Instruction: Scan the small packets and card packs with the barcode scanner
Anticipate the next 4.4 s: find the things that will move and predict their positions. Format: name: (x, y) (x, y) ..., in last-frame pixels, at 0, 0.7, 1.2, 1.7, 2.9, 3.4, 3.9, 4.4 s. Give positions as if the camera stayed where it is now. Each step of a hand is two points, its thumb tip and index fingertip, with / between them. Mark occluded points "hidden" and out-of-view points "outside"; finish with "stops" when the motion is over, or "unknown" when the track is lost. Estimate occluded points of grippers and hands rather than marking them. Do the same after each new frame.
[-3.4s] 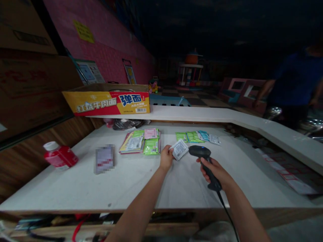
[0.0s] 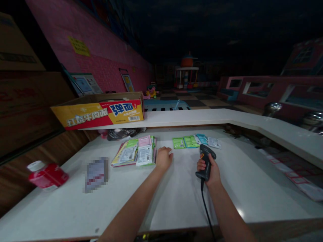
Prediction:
black barcode scanner: (206, 161) (205, 159) (201, 162) (198, 182) (201, 160) (201, 161) (201, 158) (216, 160)
green packet: (179, 143) (177, 147) (171, 151) (172, 151) (152, 146) (130, 145) stops
left hand: (171, 154)/(172, 151) (179, 150)/(172, 147) (169, 154)/(169, 152) (169, 156)/(168, 151) (147, 149)/(146, 148) (126, 145)/(124, 145) (127, 141)/(124, 139) (175, 147)/(176, 144)
right hand: (207, 153)/(203, 156) (206, 152)/(202, 155) (199, 153)/(196, 158) (191, 174)/(193, 180) (201, 155)/(198, 157) (201, 155)/(197, 156) (202, 152)/(198, 154) (216, 153)/(211, 154)

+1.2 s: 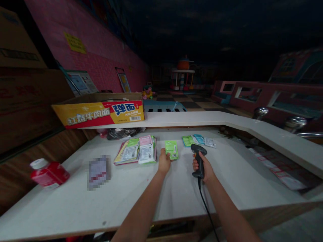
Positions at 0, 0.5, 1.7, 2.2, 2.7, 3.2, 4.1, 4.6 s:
black barcode scanner: (199, 159) (198, 177) (200, 158) (199, 159) (200, 156) (213, 157) (211, 156) (197, 169)
green packet: (172, 150) (172, 149) (154, 145) (132, 145) stops
green packet: (187, 141) (187, 141) (187, 141) (187, 141) (187, 141) (187, 141) (176, 147) (171, 149)
left hand: (169, 153)/(169, 151) (169, 154)/(168, 150) (150, 147)/(148, 147) (127, 145)/(125, 145) (129, 140)/(126, 138) (175, 146)/(176, 144) (175, 151)/(169, 153) (169, 154)/(167, 153)
right hand: (197, 151)/(195, 156) (191, 169)/(193, 175) (200, 153)/(197, 155) (200, 153)/(196, 154) (201, 150)/(196, 152) (213, 151)/(208, 153) (211, 150)/(206, 152) (191, 162)/(190, 167)

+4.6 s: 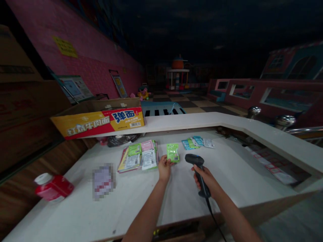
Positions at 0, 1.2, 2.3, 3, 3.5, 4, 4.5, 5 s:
black barcode scanner: (199, 171) (209, 164) (207, 159) (202, 163) (198, 176) (203, 162) (206, 162) (207, 163)
green packet: (173, 153) (146, 147) stops
blue packet: (187, 145) (187, 145) (187, 145) (177, 153) (175, 152) (175, 154) (151, 151) (133, 159)
left hand: (171, 158)/(170, 157) (142, 149)/(141, 150) (186, 146)/(184, 147) (173, 156)/(169, 158) (171, 158)/(169, 159) (172, 157)/(169, 160) (145, 157)/(143, 159) (124, 163)/(124, 164)
right hand: (193, 165)/(193, 170) (209, 158)/(206, 160) (207, 153)/(202, 156) (199, 156)/(198, 161) (192, 167)/(192, 173) (203, 153)/(200, 157) (207, 157)/(203, 159) (208, 157)/(204, 159)

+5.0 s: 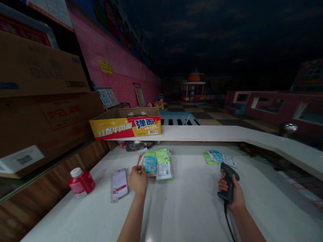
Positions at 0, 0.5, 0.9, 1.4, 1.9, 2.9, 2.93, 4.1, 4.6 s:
black barcode scanner: (229, 182) (228, 178) (228, 176) (228, 175) (223, 177) (228, 191) (228, 190) (230, 182) (229, 181)
green packet: (209, 158) (209, 158) (209, 158) (203, 157) (193, 164) (193, 164) (193, 163) (162, 153) (163, 156)
left hand: (141, 167)/(140, 168) (184, 156)/(184, 153) (206, 158)/(204, 158) (199, 159)/(198, 159) (193, 171)/(188, 173) (193, 171)/(188, 173) (193, 171)/(188, 173) (158, 155)/(158, 155) (159, 159)/(159, 157)
right hand: (230, 175)/(225, 176) (232, 172)/(225, 173) (231, 169)/(224, 171) (231, 169)/(223, 171) (223, 167)/(219, 173) (222, 181)/(220, 188) (222, 179)/(220, 186) (230, 176)/(225, 177) (229, 176)/(225, 177)

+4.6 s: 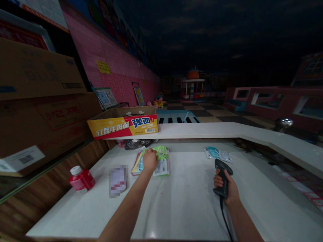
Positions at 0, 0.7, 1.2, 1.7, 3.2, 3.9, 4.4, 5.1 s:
black barcode scanner: (223, 176) (225, 174) (229, 174) (229, 174) (212, 176) (220, 178) stops
white packet: (207, 153) (207, 153) (207, 153) (201, 157) (189, 165) (188, 166) (154, 148) (148, 152)
left hand: (156, 156)/(156, 154) (176, 153)/(178, 150) (209, 159)/(212, 155) (199, 163)/(202, 164) (187, 172)/(185, 160) (188, 171)/(188, 165) (151, 153)/(152, 147) (147, 156)/(146, 153)
right hand: (223, 171)/(220, 172) (226, 168)/(221, 170) (231, 168)/(225, 169) (231, 168)/(226, 170) (203, 173)/(208, 175) (220, 172)/(216, 174) stops

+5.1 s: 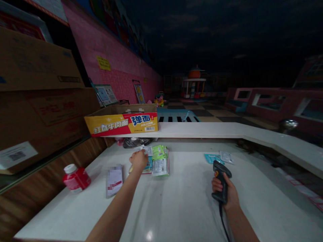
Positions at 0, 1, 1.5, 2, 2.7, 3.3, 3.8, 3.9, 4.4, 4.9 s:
black barcode scanner: (222, 179) (233, 178) (232, 179) (225, 178) (221, 192) (219, 180) (221, 180) (221, 180) (222, 181) (242, 183)
blue packet: (212, 159) (213, 157) (195, 173) (194, 169) (186, 159) (188, 166) (166, 152) (161, 153) (159, 158) (157, 154)
left hand: (146, 155)/(144, 152) (211, 167)/(212, 159) (193, 170)/(186, 166) (194, 174)/(189, 159) (185, 167)/(182, 160) (187, 168)/(183, 159) (164, 155)/(160, 149) (158, 154)/(154, 148) (154, 157)/(152, 153) (196, 162)/(198, 158)
right hand: (221, 174)/(218, 175) (235, 171)/(228, 173) (234, 173)/(229, 174) (226, 171)/(222, 173) (214, 187)/(217, 192) (219, 171)/(214, 175) (222, 173)/(218, 175) (222, 174)/(218, 175) (222, 173)/(218, 175) (240, 173)/(235, 177)

